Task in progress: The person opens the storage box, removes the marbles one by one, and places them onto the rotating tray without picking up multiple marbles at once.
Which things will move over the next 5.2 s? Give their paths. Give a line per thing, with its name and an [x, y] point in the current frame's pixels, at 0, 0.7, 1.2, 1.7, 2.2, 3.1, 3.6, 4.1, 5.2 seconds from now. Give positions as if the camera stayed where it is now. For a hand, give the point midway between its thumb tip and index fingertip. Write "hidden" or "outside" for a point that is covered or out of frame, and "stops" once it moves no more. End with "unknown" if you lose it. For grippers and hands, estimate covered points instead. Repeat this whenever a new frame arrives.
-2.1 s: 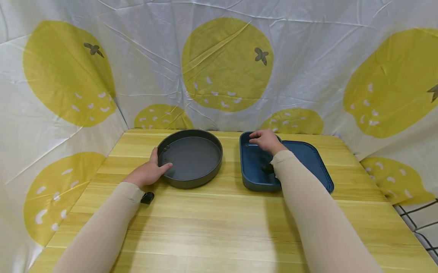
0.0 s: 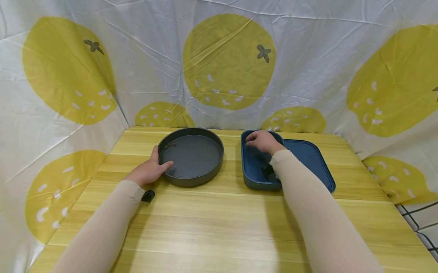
dark glass marble: [246, 144] [224, 133] [205, 137] [195, 140] [188, 156] [188, 156] [188, 156] [188, 156] hidden
right hand: [251, 143] [227, 135] [210, 138] [201, 141] [201, 142] [232, 126] [263, 120] [286, 142] [286, 160]

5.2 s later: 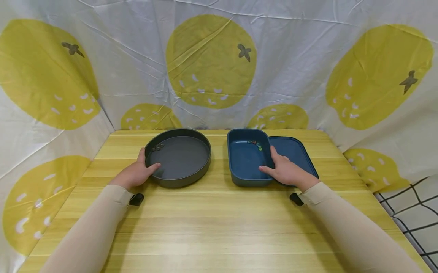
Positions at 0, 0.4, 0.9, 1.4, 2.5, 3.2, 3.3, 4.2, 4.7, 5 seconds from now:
yellow-green glass marble: [260, 148] [260, 148] [260, 148] [260, 148] [260, 148] [260, 148] [260, 148] [260, 156] [261, 150] [251, 139]
left hand: [154, 156] [159, 151] [211, 129] [251, 123] [261, 143] [261, 152] [262, 153] [265, 158] [265, 151] [253, 139]

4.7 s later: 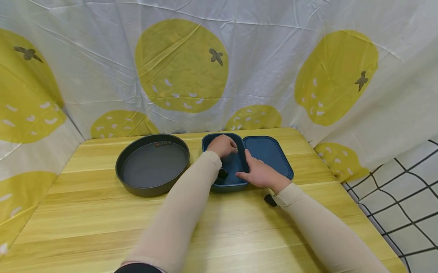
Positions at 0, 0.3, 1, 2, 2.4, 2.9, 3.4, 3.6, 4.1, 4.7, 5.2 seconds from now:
yellow-green glass marble: [236, 150] [225, 140] [161, 143] [151, 149] [156, 145] stops
left hand: [242, 151] [230, 140] [165, 143] [153, 148] [155, 145] [206, 133] [238, 143] [237, 150] [240, 153] [241, 157] [239, 148]

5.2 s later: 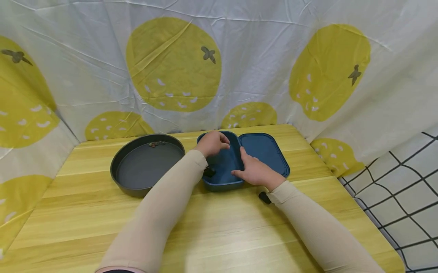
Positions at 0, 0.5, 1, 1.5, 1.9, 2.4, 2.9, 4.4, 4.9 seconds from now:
teal glass marble: [229, 147] [210, 142] [172, 138] [156, 142] [156, 144] [162, 146] stops
left hand: [234, 147] [217, 143] [179, 138] [163, 144] [162, 145] [176, 140] [216, 132] [234, 148] [238, 153]

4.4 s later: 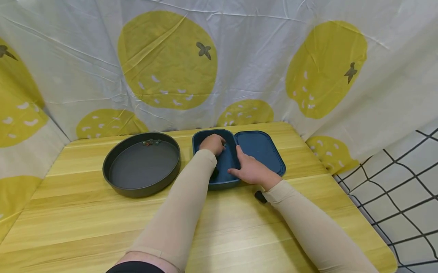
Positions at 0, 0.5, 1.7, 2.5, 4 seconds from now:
blue-green glass marble: hidden [228, 152] [166, 135] [138, 142] hidden
left hand: [230, 146] [234, 151] [171, 134] [142, 141] [206, 131]

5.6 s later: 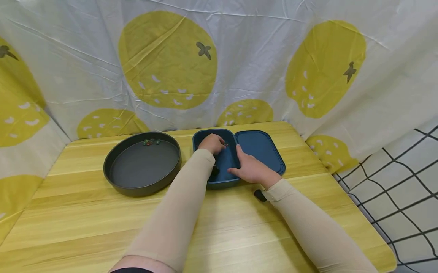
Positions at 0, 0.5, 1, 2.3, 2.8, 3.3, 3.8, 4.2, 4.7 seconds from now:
red glass marble: [226, 144] [227, 151] [228, 153] [157, 141] [139, 147] stops
left hand: [230, 146] [234, 151] [235, 153] [168, 141] [168, 140] [208, 137] [230, 134] [229, 139] [230, 142]

